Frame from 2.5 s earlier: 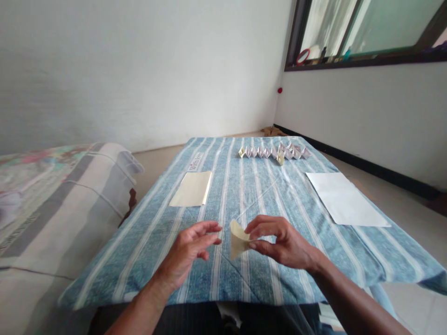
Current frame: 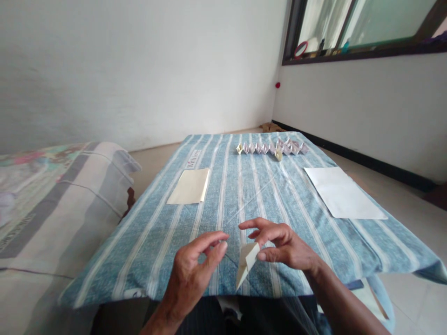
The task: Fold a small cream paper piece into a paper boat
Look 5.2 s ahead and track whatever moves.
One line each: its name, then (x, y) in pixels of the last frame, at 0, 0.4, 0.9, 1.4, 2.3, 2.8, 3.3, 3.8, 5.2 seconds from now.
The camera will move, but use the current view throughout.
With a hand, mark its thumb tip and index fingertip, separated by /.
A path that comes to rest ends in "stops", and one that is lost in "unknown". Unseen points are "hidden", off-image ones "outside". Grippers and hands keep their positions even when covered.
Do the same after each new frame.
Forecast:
small folded cream paper: (247, 260) (253, 268) (249, 258) (242, 249) (236, 257) (234, 259) (234, 260) (233, 259) (225, 275)
left hand: (225, 246)/(230, 241) (251, 254)/(253, 270) (246, 248)/(237, 269) (240, 238)/(234, 259) (233, 235)/(235, 250) (233, 237)/(232, 251) (234, 238)/(232, 251) (234, 239)/(233, 252) (223, 262)/(222, 269)
right hand: (258, 261)/(254, 253) (264, 259)/(259, 251) (255, 232)/(248, 230) (246, 236)/(250, 243) (239, 246)/(246, 254) (239, 247)/(244, 254) (238, 246)/(245, 254) (241, 246)/(243, 251) (227, 254)/(230, 265)

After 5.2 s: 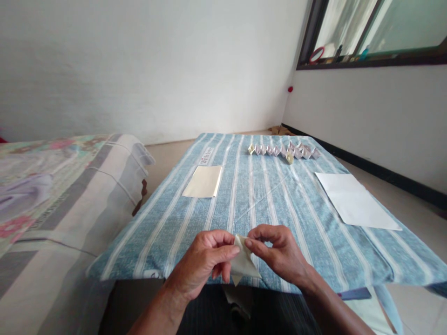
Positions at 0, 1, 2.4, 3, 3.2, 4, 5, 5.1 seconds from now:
small folded cream paper: (243, 260) (242, 232) (244, 240) (245, 245) (242, 246) (235, 248) stops
left hand: (241, 248)/(239, 255) (240, 222)/(238, 227) (243, 227)/(245, 234) (244, 229)/(244, 239) (242, 230)/(240, 240) (235, 234)/(234, 244) (237, 233)/(238, 247) (239, 233)/(239, 248)
right hand: (245, 242)/(247, 252) (251, 233)/(247, 232) (249, 237)/(245, 238) (248, 231)/(244, 238) (247, 234)/(242, 242) (243, 242)/(237, 247) (243, 246)/(234, 244) (242, 247)/(237, 244)

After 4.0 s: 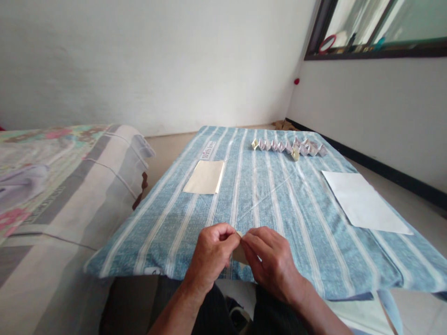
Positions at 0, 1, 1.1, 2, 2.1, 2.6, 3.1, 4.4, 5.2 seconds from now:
small folded cream paper: (240, 250) (240, 251) (241, 253) (249, 272) (251, 273) (248, 275) (250, 275) (253, 272) (255, 271)
left hand: (239, 236)/(238, 247) (242, 235)/(243, 249) (244, 236)/(244, 252) (247, 257)/(248, 272) (250, 257)/(250, 272) (250, 251)/(248, 271) (250, 252)/(249, 271) (254, 255)/(254, 271) (258, 258)/(254, 269)
right hand: (248, 244)/(241, 250) (248, 250)/(239, 248) (247, 251)/(242, 247) (254, 256)/(254, 256) (255, 254)/(255, 255) (256, 253)/(254, 255) (256, 255)/(257, 257) (256, 255)/(259, 254) (255, 251)/(258, 251)

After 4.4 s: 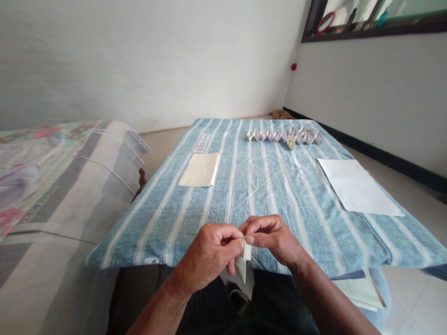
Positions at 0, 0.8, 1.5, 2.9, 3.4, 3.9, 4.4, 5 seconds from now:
left hand: (244, 242)/(244, 257) (248, 244)/(244, 255) (247, 242)/(246, 255) (244, 243)/(244, 254) (242, 246)/(240, 253) (240, 242)/(238, 249) stops
right hand: (246, 242)/(248, 241) (244, 238)/(248, 238) (247, 238)/(249, 238) (251, 235)/(248, 242) (251, 246)/(249, 249) (248, 245)/(248, 247) (249, 249)/(252, 248) (251, 241)/(249, 240)

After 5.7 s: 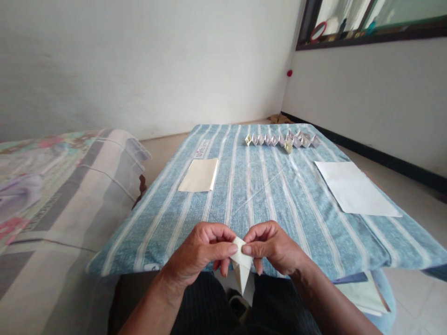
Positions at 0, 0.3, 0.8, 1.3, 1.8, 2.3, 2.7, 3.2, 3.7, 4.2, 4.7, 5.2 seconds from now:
small folded cream paper: (242, 260) (240, 260) (241, 260) (242, 259) (242, 259) (243, 259) (243, 257) (244, 256) (247, 254) (246, 246) (242, 227) (239, 220)
left hand: (240, 248)/(239, 253) (239, 246)/(238, 253) (243, 241)/(239, 252) (242, 241)/(239, 252) (242, 238)/(239, 252) (241, 238)/(239, 251) (241, 239)/(239, 251) (240, 237)/(240, 249) (242, 236)/(244, 247) (246, 229)/(244, 241) (241, 210)/(240, 222) (241, 205)/(238, 216)
right hand: (241, 249)/(244, 253) (239, 251)/(243, 253) (239, 252)/(245, 252) (239, 252)/(245, 251) (238, 252)/(245, 250) (240, 244)/(242, 249) (241, 239)/(242, 247) (240, 236)/(243, 243) (242, 234)/(245, 242) (240, 231)/(246, 237) (241, 212)/(246, 221) (238, 208)/(243, 215)

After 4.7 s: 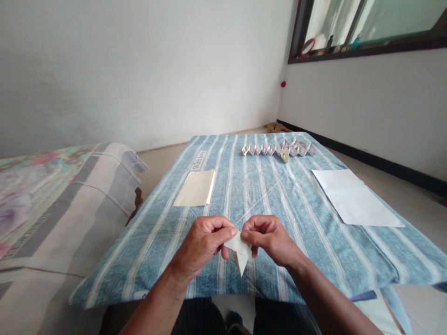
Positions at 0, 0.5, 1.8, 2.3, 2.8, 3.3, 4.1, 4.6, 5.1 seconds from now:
small folded cream paper: (240, 249) (237, 241) (225, 257) (226, 251) (225, 229) (226, 222) (236, 197) (247, 180) (248, 171)
left hand: (238, 230)/(237, 243) (239, 224)/(236, 236) (217, 228)/(217, 236) (215, 222)/(217, 228) (222, 225)/(226, 218) (229, 218)/(227, 213) (236, 192)/(241, 188) (240, 172)/(237, 168) (258, 185)/(261, 178)
right hand: (238, 233)/(244, 241) (235, 228)/(242, 235) (243, 256)/(244, 253) (241, 251)/(244, 252) (236, 234)/(244, 240) (238, 236)/(233, 244) (235, 191)/(236, 195) (245, 174)/(245, 179) (249, 173)/(249, 179)

